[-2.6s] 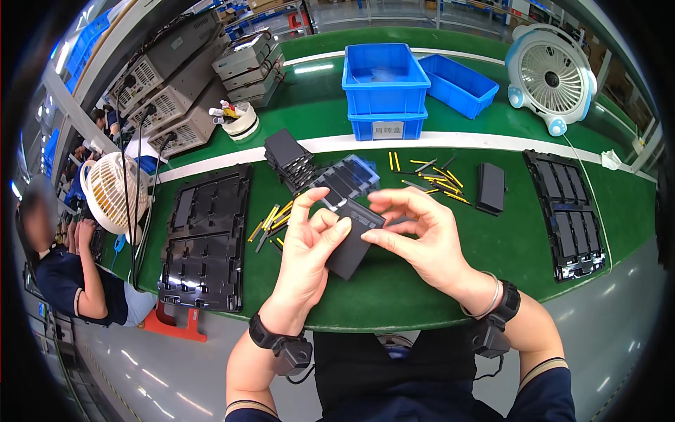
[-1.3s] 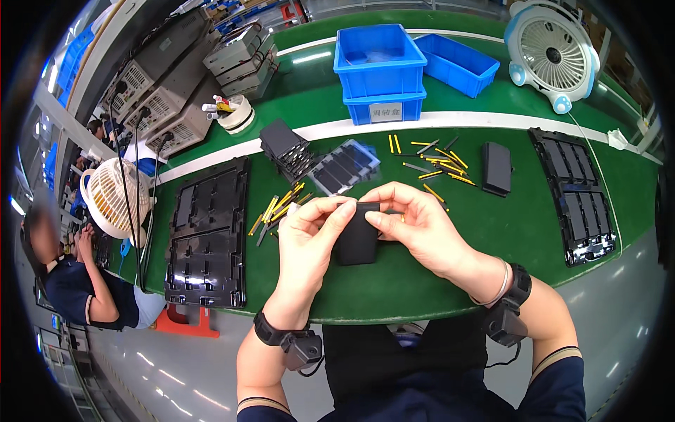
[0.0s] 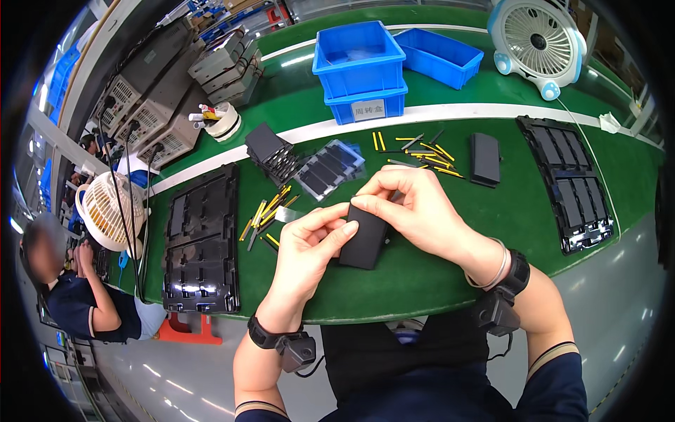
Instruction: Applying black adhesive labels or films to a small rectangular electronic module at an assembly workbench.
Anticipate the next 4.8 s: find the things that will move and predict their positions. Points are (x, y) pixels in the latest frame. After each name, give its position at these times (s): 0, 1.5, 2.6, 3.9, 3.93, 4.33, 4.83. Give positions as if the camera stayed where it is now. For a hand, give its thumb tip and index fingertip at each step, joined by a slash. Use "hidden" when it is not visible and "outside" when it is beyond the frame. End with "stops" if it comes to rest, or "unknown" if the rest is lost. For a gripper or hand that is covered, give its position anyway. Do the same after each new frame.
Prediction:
black rectangular module: (364, 237) (361, 210) (239, 201) (189, 212) stops
left hand: (354, 228)/(352, 207) (348, 217)/(343, 196) (233, 204)/(225, 188) (334, 243)/(332, 222) (336, 241)/(336, 224) (343, 250)/(340, 222) (293, 243)/(293, 221)
right hand: (362, 202)/(364, 206) (372, 193)/(367, 178) (374, 220)/(368, 193) (356, 244)/(348, 236) (357, 245)/(349, 236) (360, 255)/(351, 244) (364, 252)/(358, 240)

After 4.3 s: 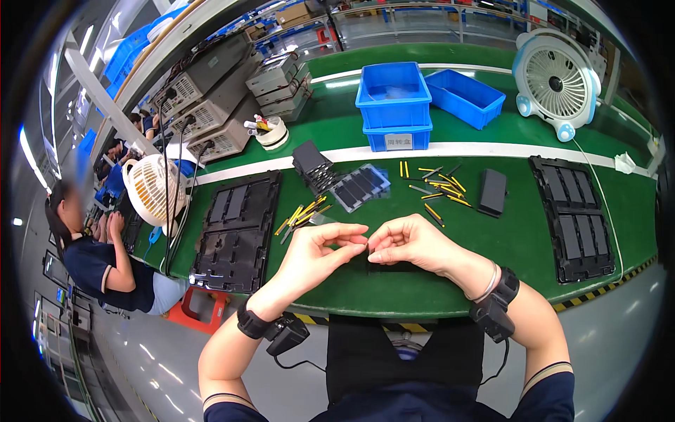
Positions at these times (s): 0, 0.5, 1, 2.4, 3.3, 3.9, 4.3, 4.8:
black rectangular module: (309, 155) (309, 155) (309, 155) (309, 155) (310, 161) (324, 184) (326, 257) (320, 275)
black adhesive label on clear film: (374, 261) (376, 262) (396, 252) stops
clear backing film: hidden (335, 247) (330, 227) stops
left hand: (360, 252)/(362, 229) (320, 242)/(323, 224) (321, 218)/(323, 203) (310, 157)/(288, 153) (319, 148)/(301, 162) (313, 194)/(311, 182) (327, 251)/(314, 223) (333, 254)/(329, 250)
right hand: (374, 258)/(368, 249) (378, 257)/(375, 248) (402, 227)/(401, 211) (403, 210)/(403, 203) (406, 215)/(404, 207) (372, 206)/(367, 190) (345, 250)/(340, 237) (345, 260)/(343, 252)

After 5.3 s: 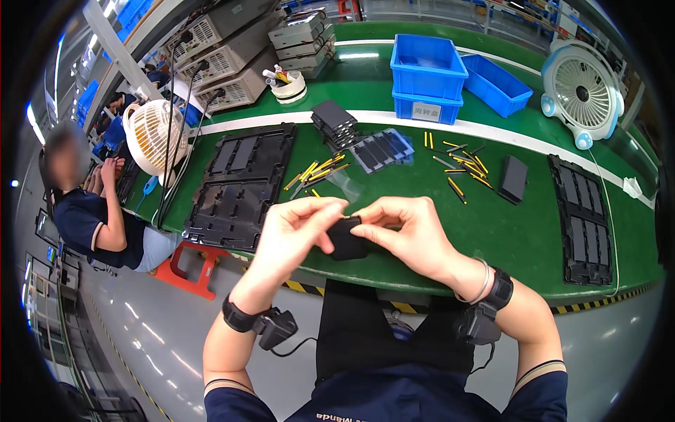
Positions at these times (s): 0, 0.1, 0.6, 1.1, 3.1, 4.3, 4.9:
black rectangular module: (347, 237) (344, 237) (344, 235) (353, 250) (361, 219) (397, 63) (383, 212)
thin black strip: hidden hidden hidden hidden (390, 199) (476, 107) (384, 183)
left hand: (338, 212)/(340, 210) (331, 212)/(335, 211) (339, 227)/(341, 206) (354, 243)/(358, 216) (365, 210)/(372, 197) (399, 50)/(390, 40) (377, 206)/(375, 183)
right hand: (360, 230)/(358, 221) (359, 230)/(357, 219) (362, 224)/(363, 216) (377, 232)/(369, 223) (403, 204)/(398, 191) (476, 117)/(475, 112) (400, 185)/(397, 179)

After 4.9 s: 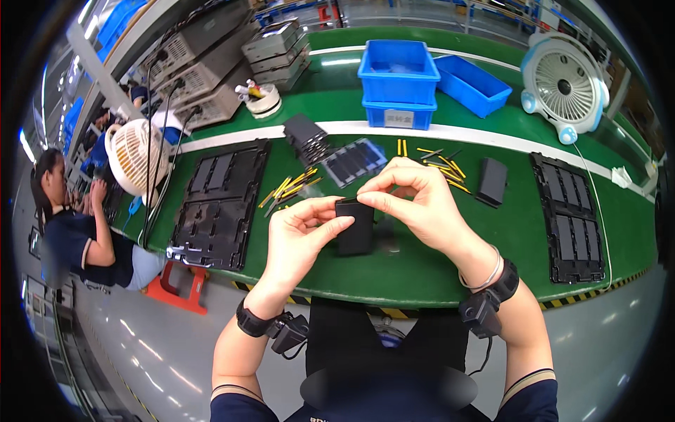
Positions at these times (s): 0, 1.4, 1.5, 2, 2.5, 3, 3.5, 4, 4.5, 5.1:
black rectangular module: (354, 227) (346, 231) (346, 235) (343, 241) (344, 236) (346, 227) (356, 239) (362, 235) (367, 234) (350, 233)
left hand: (348, 222)/(344, 198) (340, 227)/(336, 208) (338, 224)/(337, 206) (347, 211)/(343, 215) (351, 206)/(352, 209) (336, 210)/(337, 192) (351, 225)/(350, 204) (356, 226)/(351, 200) (359, 226)/(355, 201) (344, 228)/(334, 198)
right hand: (368, 201)/(364, 195) (354, 218)/(354, 206) (356, 223)/(356, 211) (355, 225)/(355, 222) (356, 222)/(357, 219) (360, 214)/(357, 193) (359, 212)/(355, 206) (364, 207)/(358, 204) (364, 204)/(362, 205) (363, 225)/(358, 204)

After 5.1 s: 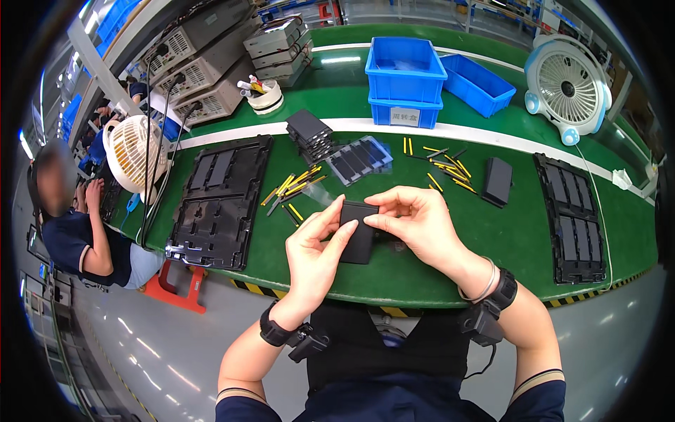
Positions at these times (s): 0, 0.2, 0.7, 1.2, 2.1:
black rectangular module: (356, 232) (356, 228) (361, 253) (332, 248) (349, 266)
black adhesive label on clear film: (399, 246) (399, 246) (399, 246) (399, 246) (391, 261)
left hand: (350, 227)/(341, 196) (332, 228)/(337, 202) (336, 256)/(366, 240) (304, 254)/(338, 237) (337, 289)/(355, 265)
right hand: (370, 224)/(366, 202) (373, 219)/(370, 198) (369, 217)/(371, 219) (419, 271)/(408, 249) (409, 297)/(408, 289)

